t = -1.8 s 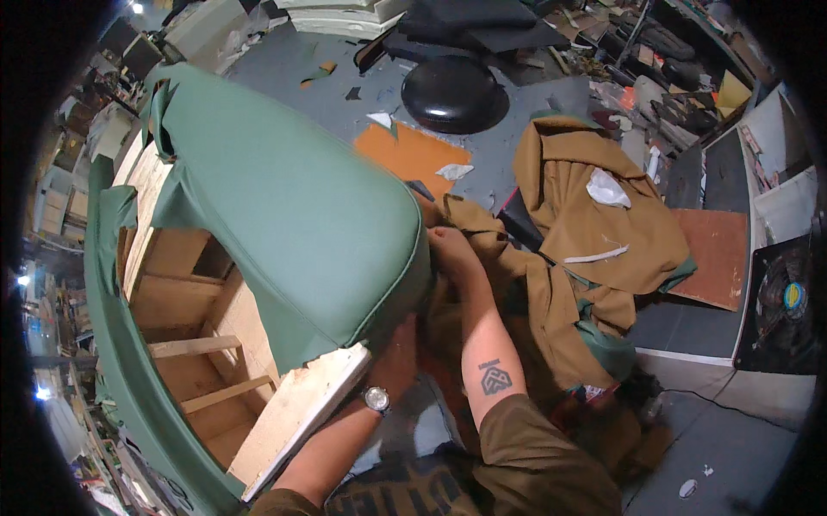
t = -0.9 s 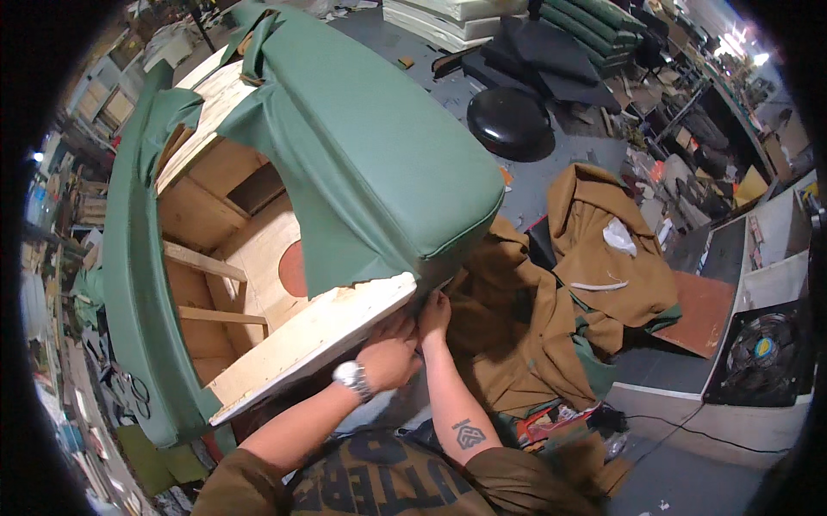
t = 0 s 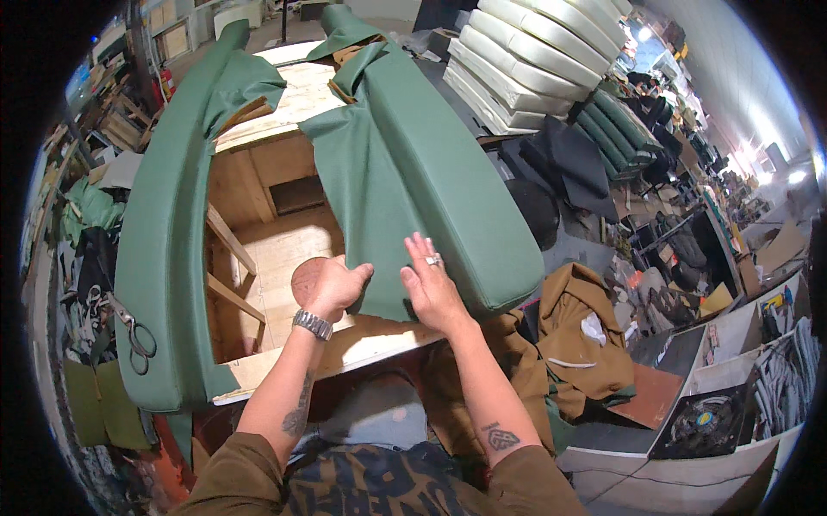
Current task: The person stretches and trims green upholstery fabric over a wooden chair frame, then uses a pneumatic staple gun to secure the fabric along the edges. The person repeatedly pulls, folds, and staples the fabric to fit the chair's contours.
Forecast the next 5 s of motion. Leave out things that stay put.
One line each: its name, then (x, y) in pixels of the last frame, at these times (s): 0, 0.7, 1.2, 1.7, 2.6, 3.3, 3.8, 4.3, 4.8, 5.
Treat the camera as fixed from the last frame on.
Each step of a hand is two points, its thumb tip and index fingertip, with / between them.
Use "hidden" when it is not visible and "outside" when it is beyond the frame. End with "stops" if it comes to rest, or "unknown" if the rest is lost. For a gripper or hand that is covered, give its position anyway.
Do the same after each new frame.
large metal scissors: (131, 329) (131, 329) (131, 329) (131, 329) (131, 329) (131, 329) (131, 329) (131, 329) (131, 329) (127, 306)
green upholstery piece with brown backing: (368, 213) (374, 213) (361, 206) (356, 205) (350, 206) (374, 226) (356, 217) stops
left hand: (368, 270)/(363, 273) (384, 279)/(377, 289) (377, 263)/(373, 280) (359, 279)/(346, 287) (342, 271)/(325, 275) (435, 318)/(441, 291) (262, 441)/(265, 423) (273, 495)/(278, 493) (295, 491)/(303, 490) (282, 479)/(288, 480)
right hand: (405, 272)/(412, 240) (399, 208)/(406, 193) (360, 131)/(369, 123) (357, 139)/(364, 129) (388, 250)/(398, 233) (427, 328)/(464, 317) (335, 379)/(329, 371) (266, 319)/(267, 305) (155, 293)/(153, 253) (148, 297)/(154, 257)

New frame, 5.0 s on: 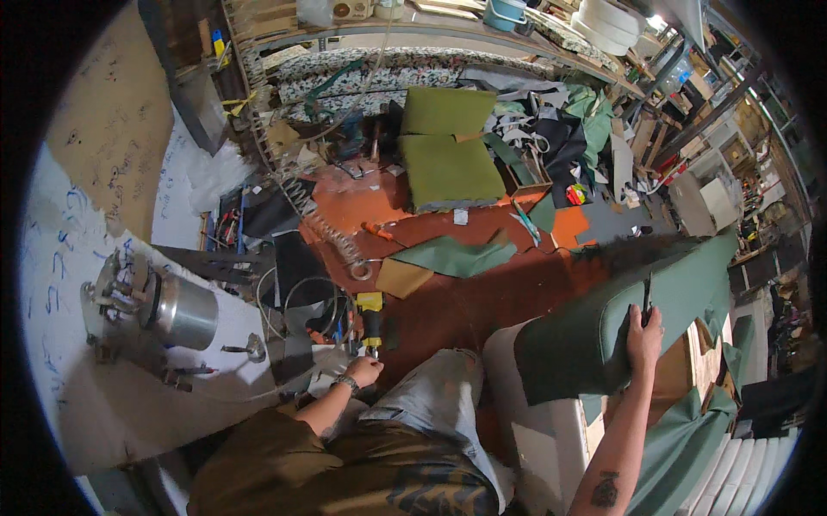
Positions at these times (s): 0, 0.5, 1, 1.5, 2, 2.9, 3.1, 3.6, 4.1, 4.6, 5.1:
large metal scissors: (646, 301) (648, 321) (641, 354) (667, 321) (659, 312) (656, 325) stops
left hand: (381, 365)/(377, 368) (367, 354)/(359, 358) (384, 352)/(381, 355) (361, 348)/(357, 346) (361, 325)/(349, 332) (382, 330)/(370, 325) (401, 310)/(395, 301) (411, 307)/(407, 301) (399, 290)/(403, 284) (383, 274)/(388, 265) (402, 296)/(395, 288)
right hand: (635, 309)/(653, 308) (628, 348)/(639, 334) (624, 373)/(640, 349) (648, 339)/(660, 320) (641, 332)/(652, 317) outside (471, 505)/(463, 485) outside/(517, 512) (493, 477)/(505, 482) (444, 478)/(444, 481) (432, 496)/(436, 497)

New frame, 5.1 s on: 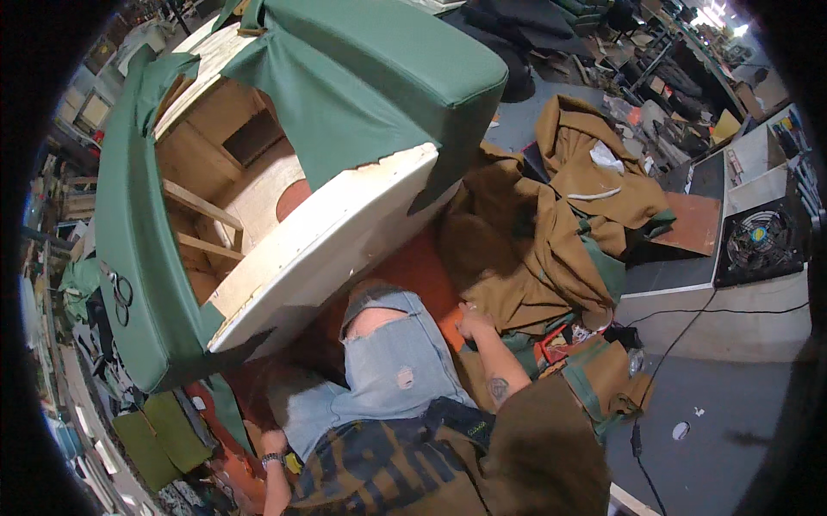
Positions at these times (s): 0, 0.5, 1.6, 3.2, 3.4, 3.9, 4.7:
large metal scissors: (118, 292) (118, 292) (119, 273) (455, 290) (474, 296) (497, 265) (502, 252)
large crumpled brown and green fabric: (549, 226) (562, 214) (562, 185) stops
left hand: (278, 432)/(276, 438) (285, 429)/(285, 433) (133, 260)/(123, 287) (409, 153)/(384, 126) (404, 129)/(382, 106) (357, 94)/(336, 74) (411, 172)/(378, 141)
right hand: (457, 319)/(461, 309) (531, 288)/(544, 276) (312, 416)/(304, 403) (440, 315)/(430, 283) (459, 306)/(454, 281) (488, 267)/(484, 248) (478, 278)/(482, 251)

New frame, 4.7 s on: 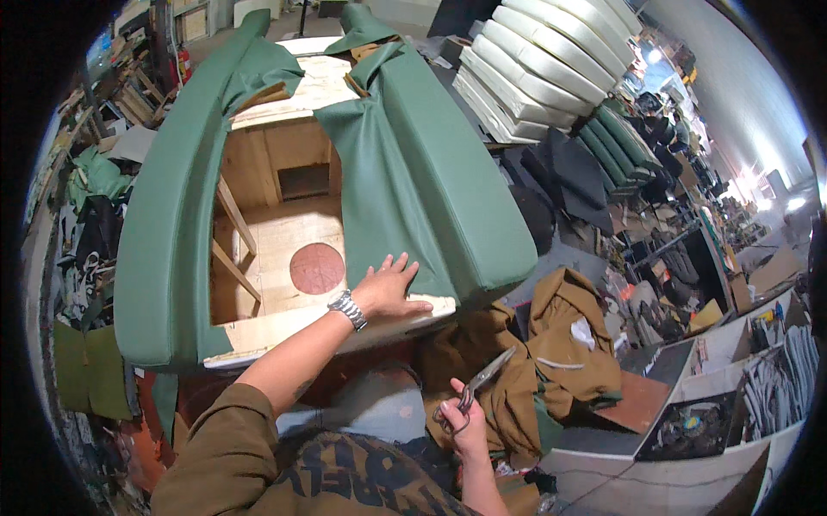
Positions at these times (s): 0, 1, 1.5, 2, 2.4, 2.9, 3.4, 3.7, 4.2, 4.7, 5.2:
large metal scissors: (468, 392) (412, 369) (383, 331) (396, 306) (397, 303) (439, 343) (443, 322) (444, 316) (442, 296) (439, 291) (437, 288)
green upholstery piece with brown backing: (372, 200) (376, 201) (372, 192) (371, 191) (374, 187) (376, 188) (371, 189) (375, 190) (370, 189) (370, 190) (366, 184)
left hand: (427, 306)/(412, 263) (362, 281)/(400, 257) (392, 287)/(406, 281) (394, 281)/(402, 278) (390, 271)/(398, 266) (417, 282)/(418, 253) (392, 276)/(415, 264) (388, 276)/(416, 267) (396, 279)/(417, 271) stops
right hand: (442, 406)/(452, 385) (403, 379)/(382, 379) (385, 324)/(351, 335) (405, 288)/(370, 302) (400, 288)/(368, 301) (422, 365)/(425, 347) (444, 322)/(438, 344) (442, 297)/(435, 329) (425, 289)/(434, 311) (423, 285)/(441, 316) (425, 292)/(442, 313)

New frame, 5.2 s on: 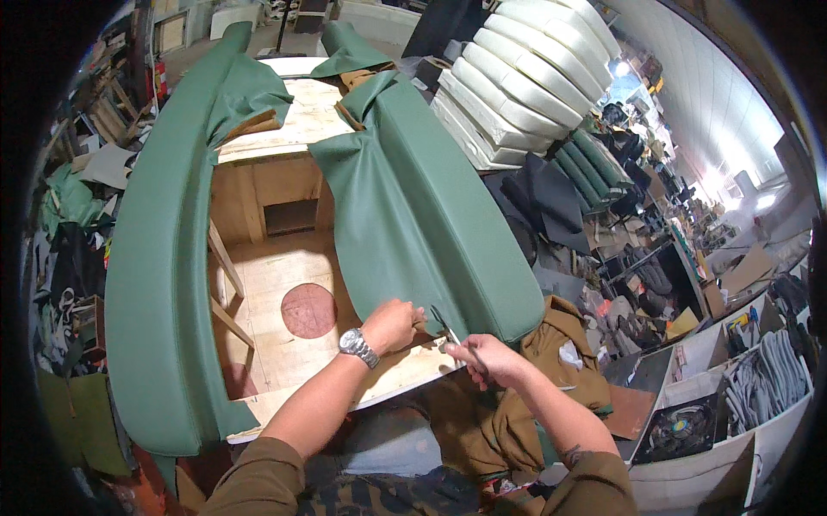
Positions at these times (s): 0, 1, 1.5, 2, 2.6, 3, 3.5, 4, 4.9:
large metal scissors: (454, 339) (402, 248) (383, 205) (375, 179) (380, 174) (380, 173) (377, 162) stops
green upholstery piece with brown backing: (372, 232) (360, 195) (347, 180) (329, 181) (311, 177) (316, 183) (314, 194) (303, 209) (297, 210)
left hand: (406, 330)/(419, 320) (347, 255)/(345, 265) (343, 273)/(327, 285) (298, 249)/(303, 257) (274, 239)/(278, 251) (282, 253)/(284, 270) (274, 264)/(276, 279) (243, 265)/(265, 252) (231, 259)/(259, 244)
right hand: (445, 345)/(458, 361) (389, 255)/(407, 272) (371, 212)/(385, 231) (362, 175)/(371, 189) (368, 178)/(375, 186) (367, 172)/(375, 180) (364, 166)/(370, 174) (367, 160)/(377, 178) (365, 161)/(370, 175)

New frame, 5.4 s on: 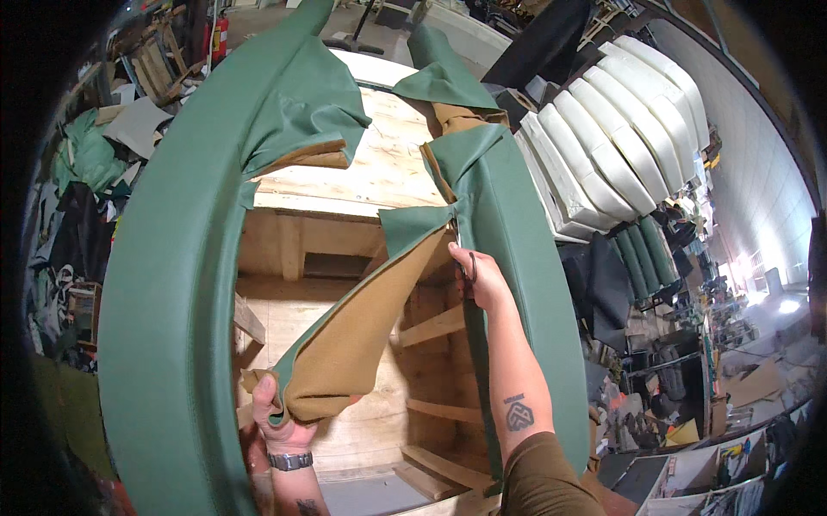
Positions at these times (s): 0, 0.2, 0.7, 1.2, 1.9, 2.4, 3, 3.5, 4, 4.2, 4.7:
large metal scissors: (461, 248) (460, 244) (460, 246) (445, 259) (422, 255) (422, 413) (486, 514) outside (468, 402) (462, 411) (439, 443)
green upholstery piece with brown backing: (355, 320) (362, 323) (352, 328) (333, 318) (267, 375) (276, 356) outside outside outside hidden hidden
left hand: (261, 379)/(298, 350) (260, 379)/(298, 350) (256, 379)/(294, 350) (231, 370)/(261, 342) (222, 361)/(234, 344) (251, 341)/(255, 326) unknown
right hand: (451, 244)/(451, 253) (451, 242)/(451, 254) (451, 238)/(448, 248) (429, 255)/(432, 263) (420, 238)/(410, 253) (407, 431)/(411, 418) outside/(483, 502) outside (443, 410)/(470, 387) (441, 416)/(471, 393) (426, 439)/(450, 416)

